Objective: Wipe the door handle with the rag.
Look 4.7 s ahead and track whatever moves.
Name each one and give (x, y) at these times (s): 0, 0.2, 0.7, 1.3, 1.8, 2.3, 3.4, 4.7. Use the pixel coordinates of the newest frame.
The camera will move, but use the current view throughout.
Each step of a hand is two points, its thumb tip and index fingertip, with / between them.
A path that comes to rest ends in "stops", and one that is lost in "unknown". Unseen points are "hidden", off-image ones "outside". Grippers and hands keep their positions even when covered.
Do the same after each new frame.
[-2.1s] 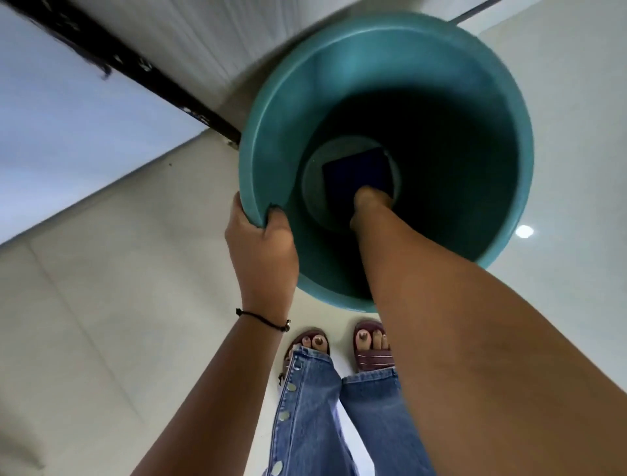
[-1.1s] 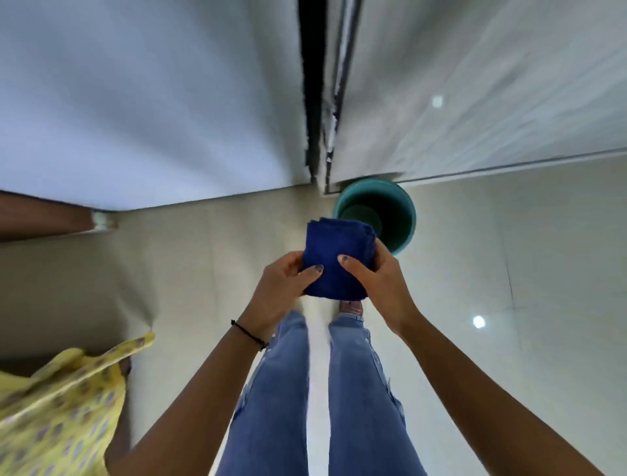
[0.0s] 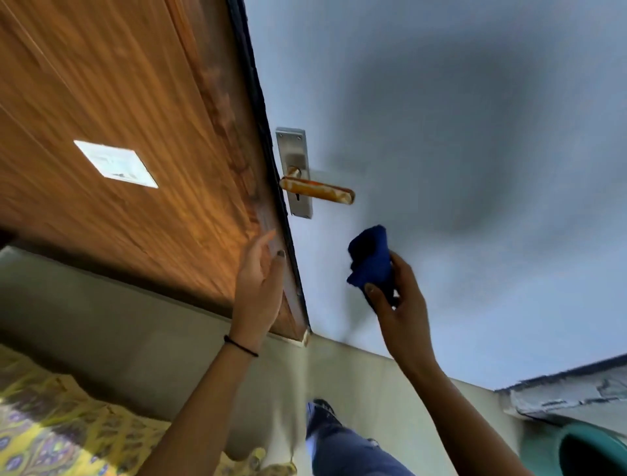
blue rag: (371, 261) (345, 196) (290, 173) (301, 190) (299, 190) (311, 181) (341, 209) (284, 196)
left hand: (282, 251)/(278, 229) (249, 182)/(223, 145) (249, 158)/(214, 111) (250, 162)/(215, 117) (253, 164)/(217, 119) (250, 164)/(217, 120) (253, 169)/(218, 121) (247, 169)/(213, 122)
right hand: (367, 287)/(379, 252) (343, 221)/(351, 183) (297, 195)/(288, 168) (304, 195)/(309, 169) (304, 200)/(306, 171) (283, 206)/(285, 176) (337, 203)/(343, 184) (284, 189)/(300, 189)

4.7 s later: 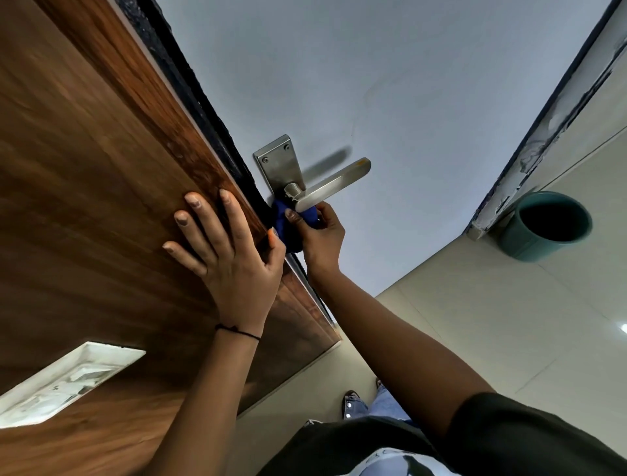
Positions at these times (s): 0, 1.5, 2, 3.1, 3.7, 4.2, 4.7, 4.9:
blue rag: (293, 223) (297, 192) (346, 179) (317, 194) (368, 175) (321, 217) (300, 234) (315, 248)
right hand: (289, 216)/(301, 203) (300, 198)/(298, 189) (360, 179)/(341, 167) (316, 196)/(304, 189) (371, 178)/(360, 155) (324, 202)/(323, 202) (297, 221)/(297, 218) (310, 240)/(311, 223)

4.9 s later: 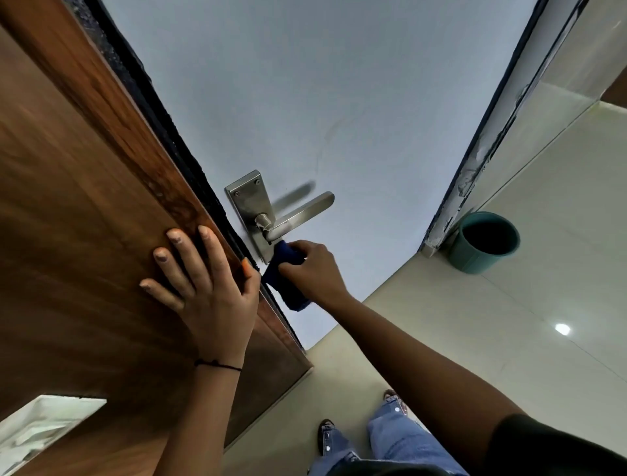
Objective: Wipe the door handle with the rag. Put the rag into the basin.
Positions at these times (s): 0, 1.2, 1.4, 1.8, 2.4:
blue rag: (286, 275) outside outside (552, 201) (470, 250)
left hand: (236, 256)/(192, 225) outside outside (535, 198)/(536, 203) (467, 253)/(464, 256)
right hand: (281, 267)/(280, 251) outside outside (559, 197)/(559, 196) (477, 249)/(475, 249)

